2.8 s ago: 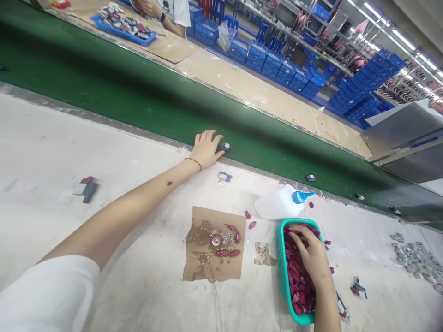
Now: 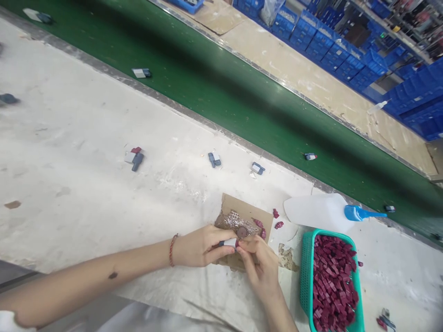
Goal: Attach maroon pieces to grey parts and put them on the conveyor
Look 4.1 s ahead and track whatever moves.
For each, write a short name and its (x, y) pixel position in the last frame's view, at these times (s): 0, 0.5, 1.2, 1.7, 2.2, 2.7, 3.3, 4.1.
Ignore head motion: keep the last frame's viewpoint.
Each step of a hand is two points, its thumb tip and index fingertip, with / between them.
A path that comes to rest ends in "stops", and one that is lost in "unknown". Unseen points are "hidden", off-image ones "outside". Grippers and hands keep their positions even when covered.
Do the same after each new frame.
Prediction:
grey plastic part: (228, 243) (230, 223) (256, 150) stops
small maroon piece: (238, 243) (242, 222) (264, 155) stops
grey plastic part: (142, 73) (142, 73) (142, 73) (142, 73) (142, 73) (180, 127) (236, 205) (241, 227)
small maroon piece: hidden hidden hidden hidden (303, 254) (261, 227) (242, 233) (244, 235)
grey plastic part: (258, 168) (258, 168) (258, 168) (252, 175) (244, 179) stops
left hand: (236, 249)/(228, 254) (237, 226)/(235, 224) (257, 172)/(262, 165) (250, 177)/(253, 173) (233, 148)/(236, 142) (210, 112)/(214, 110) (239, 193)/(241, 183) (241, 222)/(242, 212)
right hand: (241, 247)/(235, 253) (306, 249)/(297, 244) (316, 246)/(310, 240) (322, 246)/(317, 244) (306, 255)/(295, 247) (265, 232)/(261, 232) (244, 233)/(240, 244) (249, 232)/(246, 240)

